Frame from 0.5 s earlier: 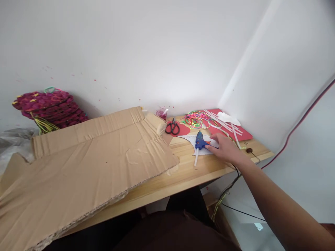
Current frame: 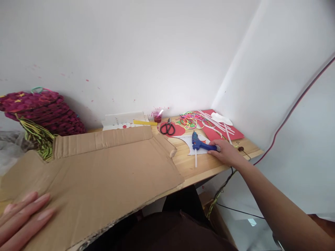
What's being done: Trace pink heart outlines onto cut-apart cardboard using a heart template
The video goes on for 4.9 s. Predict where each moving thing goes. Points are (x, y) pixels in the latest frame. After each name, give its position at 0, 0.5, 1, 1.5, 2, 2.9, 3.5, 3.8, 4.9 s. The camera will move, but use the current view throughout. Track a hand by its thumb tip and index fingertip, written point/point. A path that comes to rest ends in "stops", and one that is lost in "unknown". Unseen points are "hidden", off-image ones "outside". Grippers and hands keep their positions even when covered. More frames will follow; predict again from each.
flattened brown cardboard box: hidden (109, 190) (118, 185) (120, 182) (106, 186) (112, 160) (117, 145) (115, 153) (104, 178)
black scissors: (167, 128) (167, 128) (170, 125) (165, 124) (170, 129) (176, 165) (126, 232) (122, 238) (174, 196)
right hand: (209, 150)/(209, 147) (203, 141)/(203, 136) (165, 127)/(174, 128) (163, 125)/(171, 129) (168, 128)/(175, 133) (167, 203)/(165, 188) (128, 237)/outside (121, 244)/outside (162, 193)/(156, 194)

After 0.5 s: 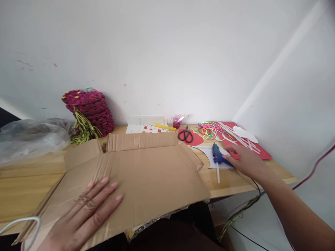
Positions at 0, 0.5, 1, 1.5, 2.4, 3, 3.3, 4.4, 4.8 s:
flattened brown cardboard box: (133, 185) (138, 181) (139, 179) (131, 181) (137, 158) (146, 145) (144, 152) (135, 173) (125, 189)
black scissors: (186, 135) (188, 132) (184, 131) (189, 137) (200, 175) (151, 229) (148, 234) (197, 207) (190, 221)
left hand: (95, 222)/(120, 199) (95, 250)/(115, 206) (42, 217)/(32, 213) (27, 217)/(54, 203) (65, 198)/(76, 191) (68, 193)/(75, 181) (71, 202)/(77, 187) (71, 242)/(82, 226) outside/(70, 235)
right hand: (224, 155)/(224, 149) (183, 134)/(191, 135) (181, 131)/(189, 137) (188, 135)/(194, 141) (188, 212)/(185, 196) (156, 234)/(150, 249) (150, 238)/outside (184, 200)/(176, 199) (169, 221)/(162, 198)

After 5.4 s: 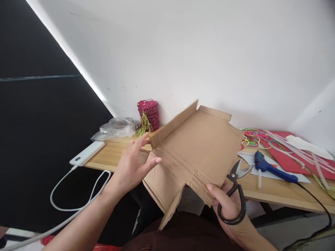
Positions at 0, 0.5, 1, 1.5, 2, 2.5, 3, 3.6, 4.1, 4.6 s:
flattened brown cardboard box: (188, 153) (194, 139) (191, 136) (185, 142) (188, 138) (193, 135) (193, 139) (202, 142) (210, 146) (212, 146)
black scissors: (234, 188) (242, 188) (236, 174) (217, 197) (215, 193) (215, 195) (222, 204) (228, 207) (230, 201) (230, 200)
left hand: (158, 155)/(143, 130) (158, 147)/(160, 143) (162, 134)/(157, 139) (165, 129)/(160, 135) (168, 126)/(161, 131) (171, 126)/(163, 130) (172, 130)/(168, 131) (182, 132)/(177, 132) (190, 134)/(184, 137) (191, 134)/(184, 137)
right hand: (210, 182)/(202, 173) (216, 184)/(212, 167) (212, 172)/(211, 169) (211, 213)/(203, 192) (203, 197)/(200, 193) (204, 203)/(196, 191) (217, 215)/(216, 208) (219, 208)/(224, 210) (222, 202)/(222, 211) (224, 201)/(229, 213)

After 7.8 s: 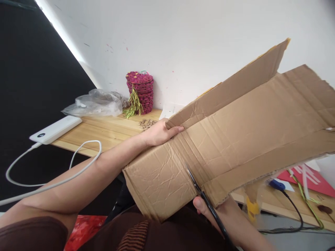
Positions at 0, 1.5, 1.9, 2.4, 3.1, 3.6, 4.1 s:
flattened brown cardboard box: (220, 143) (174, 108) (188, 116) (158, 143) (160, 164) (164, 160) (161, 152)
black scissors: (204, 197) (242, 172) (272, 162) (256, 156) (237, 149) (237, 150) (237, 146)
left hand: (186, 129)/(185, 128) (160, 134)/(160, 122) (161, 180)/(169, 147) (36, 158)/(80, 139) (167, 121)/(160, 100) (191, 110)/(190, 119) (191, 111)/(188, 116)
right hand: (192, 203)/(199, 208) (221, 166)/(218, 169) (241, 155)/(236, 143) unknown

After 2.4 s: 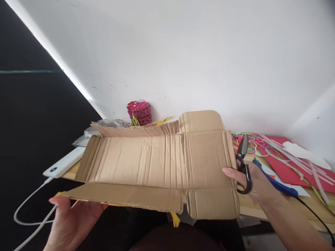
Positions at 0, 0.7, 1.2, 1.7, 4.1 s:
flattened brown cardboard box: (160, 162) (164, 183) (166, 179) (163, 171) (158, 181)
black scissors: (248, 163) (232, 158) (231, 159) (232, 155) (204, 225)
left hand: (54, 192)/(89, 169) (162, 143)/(155, 125) (183, 129)/(185, 135) (184, 130)/(183, 133) (175, 136)/(174, 138)

